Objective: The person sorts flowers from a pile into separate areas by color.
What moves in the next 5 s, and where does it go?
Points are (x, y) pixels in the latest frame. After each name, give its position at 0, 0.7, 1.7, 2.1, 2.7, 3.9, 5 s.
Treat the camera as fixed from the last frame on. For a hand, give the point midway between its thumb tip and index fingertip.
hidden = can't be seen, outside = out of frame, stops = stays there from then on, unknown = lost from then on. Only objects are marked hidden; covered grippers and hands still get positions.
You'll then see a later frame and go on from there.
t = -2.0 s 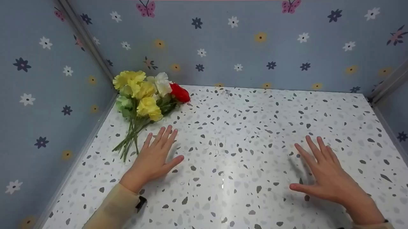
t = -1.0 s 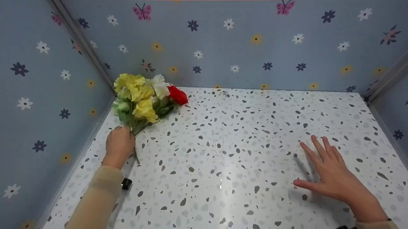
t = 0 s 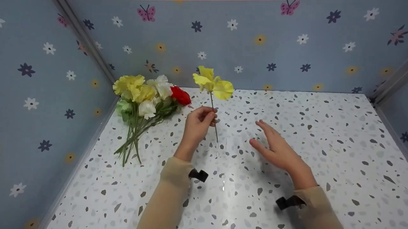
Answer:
yellow artificial flower: (213, 87) (235, 94) (281, 81) (338, 91) (368, 107) (361, 113) (360, 113)
yellow artificial flower: (133, 85) (133, 85) (133, 85) (133, 85) (133, 85) (134, 89) (199, 77)
left hand: (210, 110) (231, 119) (219, 115) (183, 114) (136, 122) (130, 126) (206, 124)
right hand: (249, 129) (231, 144) (286, 130) (340, 134) (377, 146) (379, 151) (253, 141)

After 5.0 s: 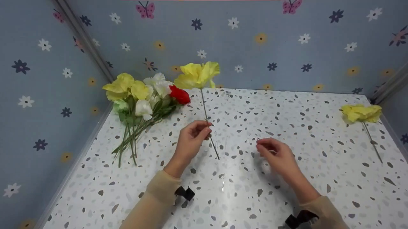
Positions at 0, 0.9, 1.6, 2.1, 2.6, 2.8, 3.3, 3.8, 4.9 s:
yellow artificial flower: (199, 77) (236, 89) (236, 87) (243, 80) (302, 70) (315, 74) (329, 93) (350, 94) (346, 100)
left hand: (205, 124) (232, 137) (232, 137) (221, 131) (163, 111) (141, 110) (134, 117) (132, 119) (141, 127)
right hand: (253, 141) (230, 159) (232, 158) (247, 150) (293, 132) (308, 133) (323, 140) (343, 141) (359, 147)

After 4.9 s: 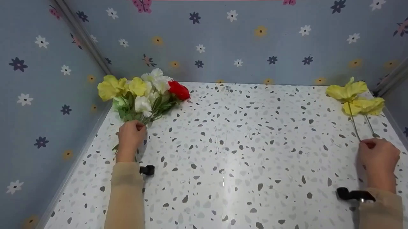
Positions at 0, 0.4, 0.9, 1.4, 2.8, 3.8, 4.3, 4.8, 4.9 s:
white artificial flower: (159, 81) (159, 81) (159, 66) (178, 56) (266, 96) (271, 86) (295, 88) (308, 94) (307, 96)
left hand: (140, 123) (146, 122) (151, 111) (181, 109) (247, 153) (243, 149) (191, 115) (154, 112) (152, 112)
right hand: (361, 140) (361, 141) (359, 137) (327, 117) (247, 139) (254, 133) (291, 122) (303, 123) (302, 124)

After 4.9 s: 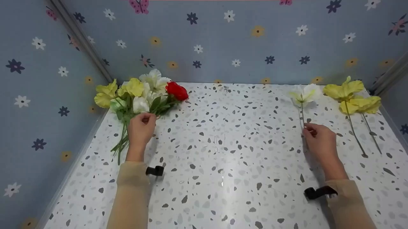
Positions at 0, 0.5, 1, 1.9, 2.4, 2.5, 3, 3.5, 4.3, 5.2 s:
white artificial flower: hidden hidden (152, 96) (155, 97) (158, 96) (159, 91) (153, 76) (168, 68) (218, 90) (221, 87)
left hand: (150, 113) (143, 115) (133, 120) (134, 129) (135, 125) (136, 123) (141, 109) (170, 106) (221, 128) (225, 129)
right hand: (300, 123) (295, 126) (295, 127) (296, 127) (296, 128) (296, 128) (296, 127) (296, 122) (228, 149) (230, 151)

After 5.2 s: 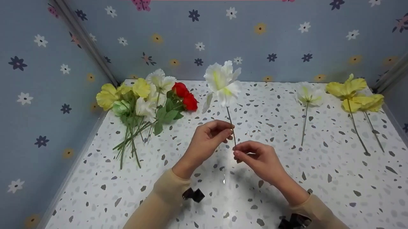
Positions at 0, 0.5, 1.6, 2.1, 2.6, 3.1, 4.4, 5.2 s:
white artificial flower: (223, 85) (283, 65) (291, 89) stops
white artificial flower: (161, 81) (161, 81) (161, 81) (161, 81) (157, 60) (161, 40) (260, 66) (271, 71)
left hand: (227, 127) (188, 113) (141, 126) (149, 127) (156, 115) (167, 107) (241, 147) (245, 153)
right hand: (231, 148) (284, 120) (298, 127) (297, 129) (306, 127) (301, 120) (246, 129) (249, 130)

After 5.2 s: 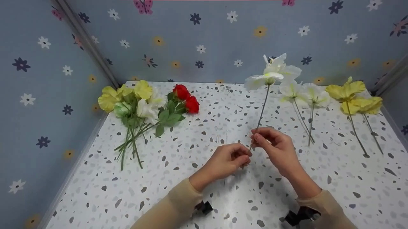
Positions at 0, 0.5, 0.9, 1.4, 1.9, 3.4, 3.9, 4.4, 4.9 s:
white artificial flower: (272, 74) (275, 72) (272, 70) (288, 51) (308, 66) (305, 80) stops
red artificial rose: (191, 105) (191, 105) (191, 105) (191, 105) (191, 105) (191, 105) (192, 106) (200, 71) (221, 53)
left hand: (245, 154) (244, 153) (244, 154) (230, 140) (183, 118) (143, 127) (142, 127) (158, 111) (200, 117)
right hand: (249, 132) (248, 132) (247, 134) (272, 117) (306, 109) (303, 122) (303, 122) (297, 119) (258, 127)

